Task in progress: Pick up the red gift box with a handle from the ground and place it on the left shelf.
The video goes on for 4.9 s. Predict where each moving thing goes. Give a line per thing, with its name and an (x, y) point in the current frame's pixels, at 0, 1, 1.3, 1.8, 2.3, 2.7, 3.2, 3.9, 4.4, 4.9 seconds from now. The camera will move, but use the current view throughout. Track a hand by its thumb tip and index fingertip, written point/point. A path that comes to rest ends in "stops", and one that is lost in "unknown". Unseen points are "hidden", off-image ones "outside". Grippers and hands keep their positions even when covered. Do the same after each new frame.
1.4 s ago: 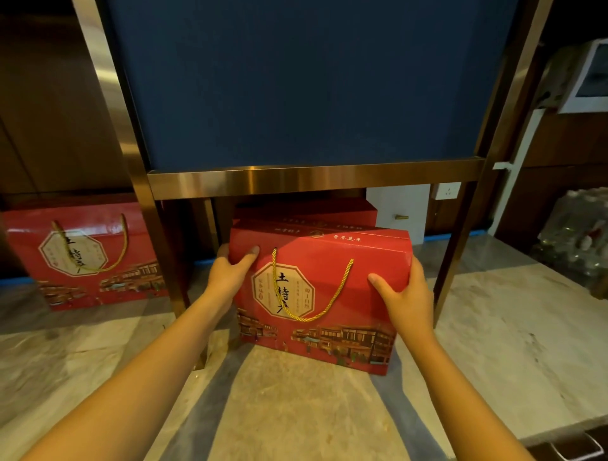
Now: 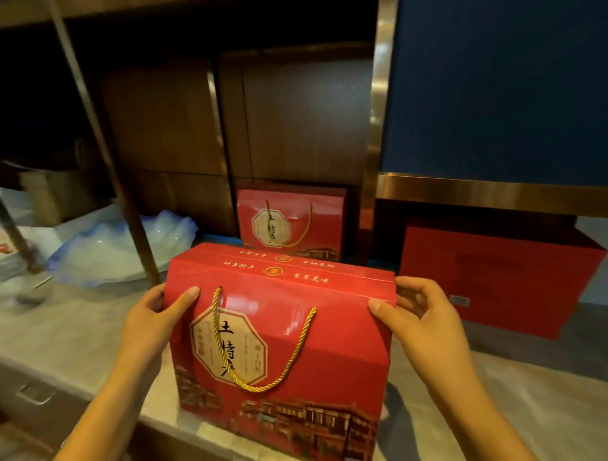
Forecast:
red gift box with gold rope handle: (280, 352) (267, 275) (269, 276) (274, 281) (273, 285) (276, 287) stops
red gift box with gold rope handle: (292, 223) (292, 223) (292, 223) (292, 223) (292, 223) (292, 223) (292, 223) (290, 211) (282, 212) (281, 213)
left hand: (196, 290)/(191, 281) (203, 232)/(195, 232) (204, 231)/(198, 231) (205, 235)/(197, 235) (200, 239)/(191, 237) (192, 230)/(187, 225) (218, 189)/(219, 189) (246, 189)/(248, 191) (229, 198)/(229, 197) (218, 203)/(219, 203)
right hand: (370, 302)/(390, 282) (305, 223)/(324, 215) (306, 224)/(324, 216) (308, 229)/(328, 222) (306, 231)/(327, 224) (305, 232)/(326, 217) (300, 199)/(312, 205) (331, 199)/(343, 202) (328, 205)/(330, 211) (323, 212)/(333, 220)

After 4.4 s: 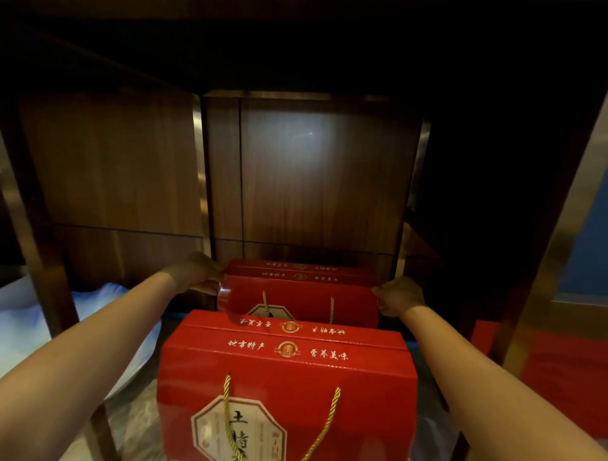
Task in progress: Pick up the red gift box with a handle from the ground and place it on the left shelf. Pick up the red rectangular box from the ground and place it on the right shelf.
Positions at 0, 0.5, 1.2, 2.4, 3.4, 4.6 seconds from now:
red rectangular box with black end: (556, 375) (556, 375) (556, 375) (556, 375) (556, 375) (597, 413)
left hand: (225, 280)/(224, 278) (212, 291)/(214, 290) (210, 295)/(210, 295) (310, 412)/(302, 345) (515, 356)/(461, 332) (513, 349)/(484, 361)
right hand: (368, 289)/(373, 298) (370, 304)/(379, 311) (379, 307)/(380, 311) (379, 408)/(393, 345) outside outside

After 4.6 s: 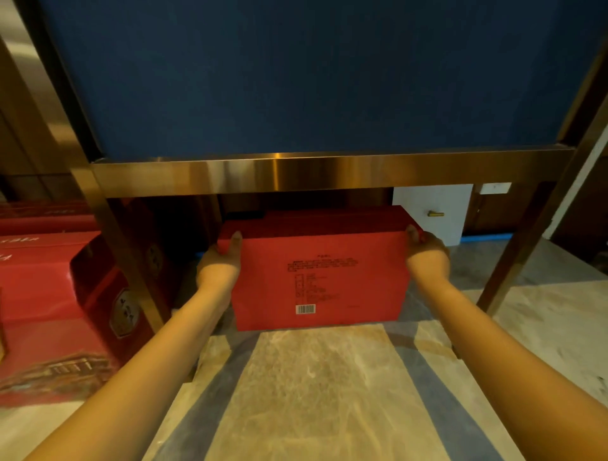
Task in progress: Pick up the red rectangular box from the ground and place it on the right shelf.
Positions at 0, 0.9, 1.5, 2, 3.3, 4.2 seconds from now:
red rectangular box with black end: (320, 271) (318, 323) (316, 328) (312, 343) (355, 375) (331, 321)
left hand: (236, 231)/(233, 247) (213, 276)/(220, 287) (211, 268)/(207, 245) (226, 306)/(220, 290) (245, 279)/(257, 247) (233, 260)/(235, 242)
right hand: (411, 224)/(408, 243) (443, 270)/(442, 278) (323, 279)/(362, 283) (348, 269)/(370, 283) (386, 366)/(361, 285) (373, 292)/(348, 243)

